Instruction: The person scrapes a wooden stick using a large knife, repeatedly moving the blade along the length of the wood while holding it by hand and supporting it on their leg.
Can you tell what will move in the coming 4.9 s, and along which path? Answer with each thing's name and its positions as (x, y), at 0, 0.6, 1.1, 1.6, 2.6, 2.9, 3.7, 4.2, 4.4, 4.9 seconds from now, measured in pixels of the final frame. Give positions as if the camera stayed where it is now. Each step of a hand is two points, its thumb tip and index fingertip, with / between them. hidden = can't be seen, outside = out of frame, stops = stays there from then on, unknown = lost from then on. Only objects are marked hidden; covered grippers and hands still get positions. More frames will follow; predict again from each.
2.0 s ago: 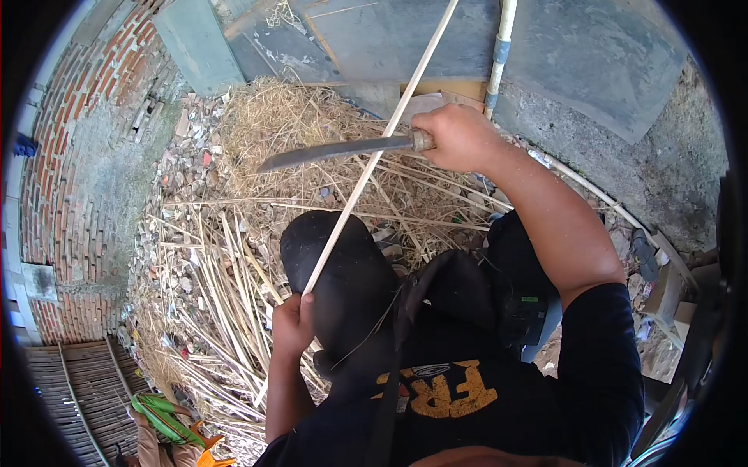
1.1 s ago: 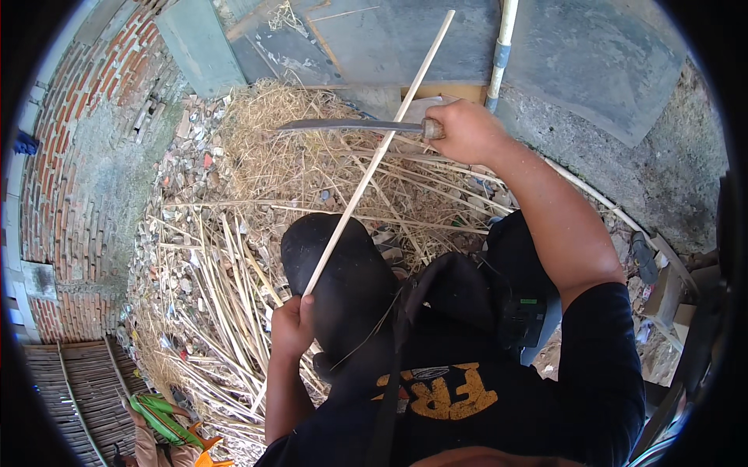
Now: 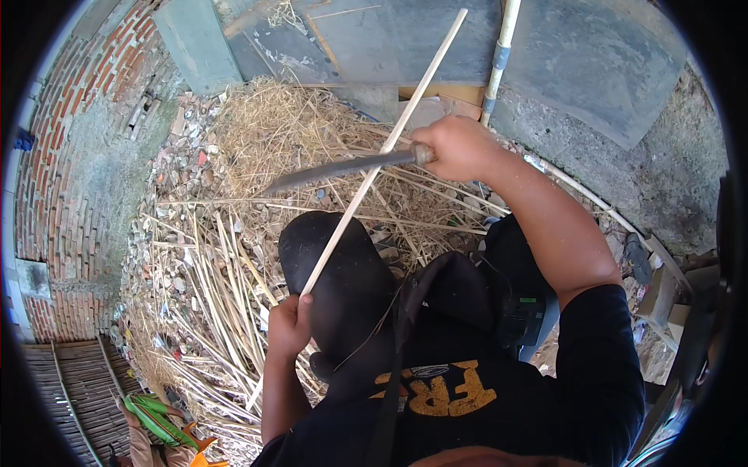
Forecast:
large knife with wooden handle: (348, 166) (360, 153) (358, 132) (355, 146) (337, 168) (363, 144) (350, 141) (350, 160) (358, 140) (342, 176)
long thin wooden stick: (358, 196) (348, 189) (335, 191) (338, 189) (340, 197) (350, 194) (346, 188) stops

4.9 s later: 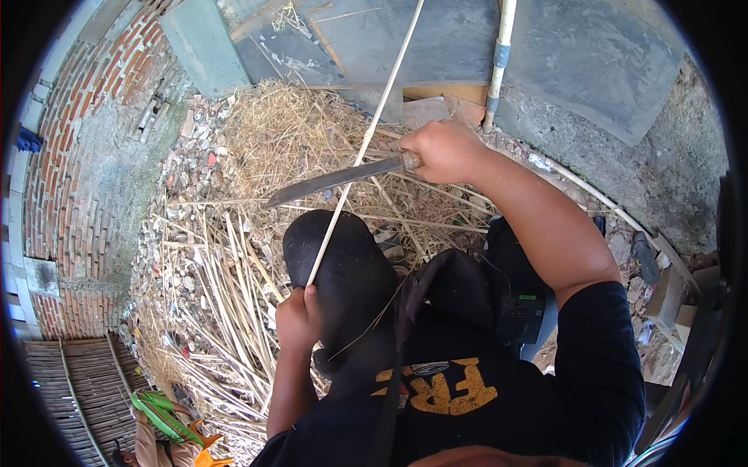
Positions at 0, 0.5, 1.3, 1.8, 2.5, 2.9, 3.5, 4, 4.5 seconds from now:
large knife with wooden handle: (342, 176) (346, 178) (348, 178) (348, 178) (347, 193) (345, 195) (357, 165) (369, 131) (372, 125)
long thin wooden stick: (348, 186) (350, 188) (350, 190) (349, 190) (345, 192) (344, 193) (348, 203) (354, 208) (357, 203)
left hand: (312, 286)/(308, 305) (312, 285)/(307, 306) (312, 286)/(307, 307) (311, 286)/(306, 308) (313, 285)/(308, 306) (313, 286)/(308, 306) (310, 302)/(308, 319) stops
right hand: (422, 166)/(416, 157) (422, 168)/(417, 157) (424, 168)/(420, 159) (423, 168)/(421, 159) (427, 163)/(422, 158) (424, 165)/(417, 158) (436, 161)/(430, 152) (439, 145)/(432, 136) (438, 143)/(434, 136)

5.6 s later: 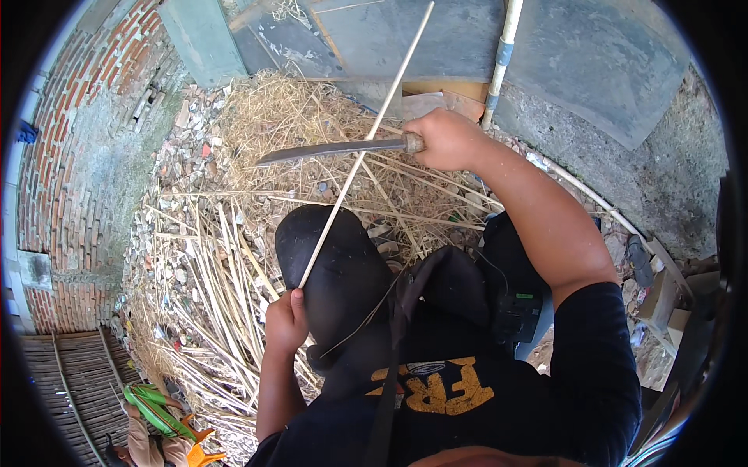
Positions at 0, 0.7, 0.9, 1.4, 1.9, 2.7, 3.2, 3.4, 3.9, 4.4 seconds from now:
large knife with wooden handle: (340, 147) (354, 120) (346, 168) (346, 170) (349, 171) (356, 162) (375, 113) (361, 122) (363, 127) (354, 160)
right hand: (424, 155)/(417, 147) (431, 140)/(428, 124) (427, 159)/(420, 150) (422, 166)/(418, 151) (426, 164)/(416, 153) (440, 157)/(433, 148) (436, 138)/(433, 122) (435, 139)/(434, 124) (436, 140)/(436, 127) (432, 157)/(431, 144)

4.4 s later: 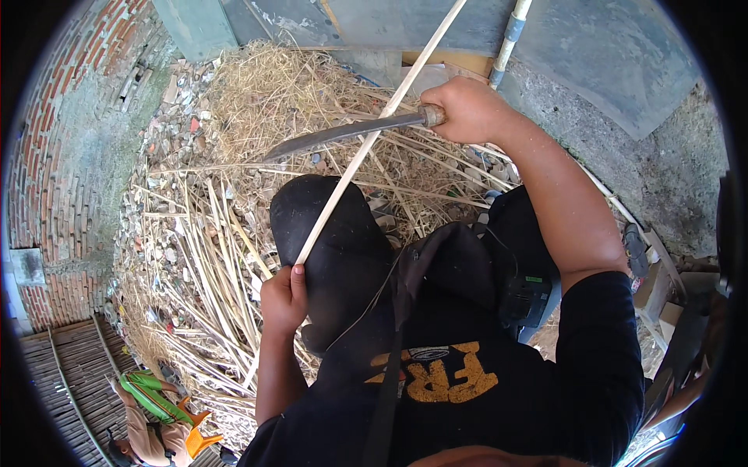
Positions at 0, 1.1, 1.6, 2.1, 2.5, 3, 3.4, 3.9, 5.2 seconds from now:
large knife with wooden handle: (354, 128) (347, 136) (348, 141) (349, 141) (350, 141) (345, 147) (347, 152) (357, 121) (354, 106)
right hand: (439, 128)/(438, 115) (435, 132)/(429, 119) (437, 134)/(422, 120) (431, 135)/(432, 120) (433, 134)/(431, 120) (435, 135)/(427, 119) (436, 135)/(429, 128) (442, 114)/(437, 109) (435, 112)/(430, 104)

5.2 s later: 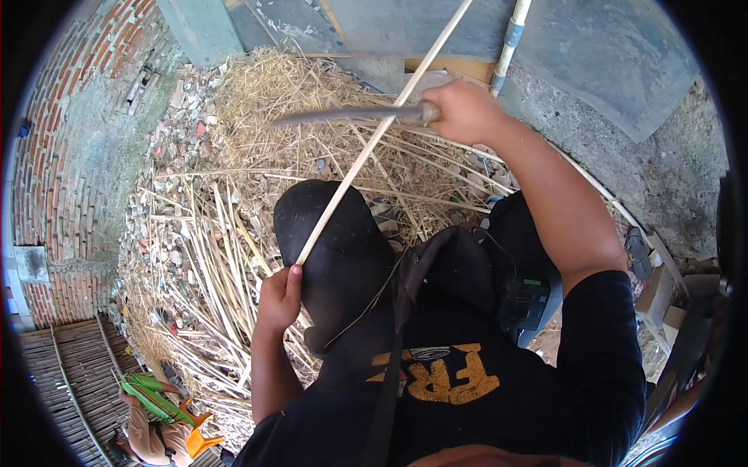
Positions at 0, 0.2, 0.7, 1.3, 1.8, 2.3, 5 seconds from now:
large knife with wooden handle: (356, 112) (348, 130) (357, 101) (352, 93) (354, 121) (367, 94) (348, 134)
long thin wooden stick: (354, 169) (342, 169) (335, 172) (336, 158) (341, 170) (354, 172) (331, 157)
right hand: (436, 118)/(431, 110) (430, 127)/(424, 116) (432, 121)/(426, 110) (432, 118)/(424, 107) (431, 130)/(425, 120) (443, 110)/(438, 102) (438, 133)/(431, 127)

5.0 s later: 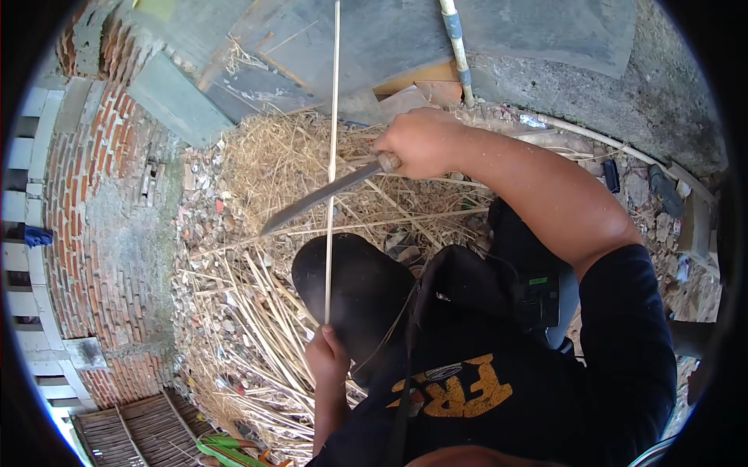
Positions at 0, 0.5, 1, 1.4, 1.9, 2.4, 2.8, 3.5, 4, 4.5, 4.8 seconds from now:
large knife with wooden handle: (331, 188) (327, 171) (334, 152) (341, 130) (339, 190) (332, 190) (338, 133) (337, 161) stops
long thin wooden stick: (331, 208) (349, 211) stops
right hand: (412, 158)/(404, 155) (407, 153)/(406, 145) (409, 146)/(406, 136) (411, 138)/(411, 126) (411, 159)/(405, 149) (408, 161)/(403, 148) (409, 137)/(407, 122) (409, 149)/(412, 134) stops

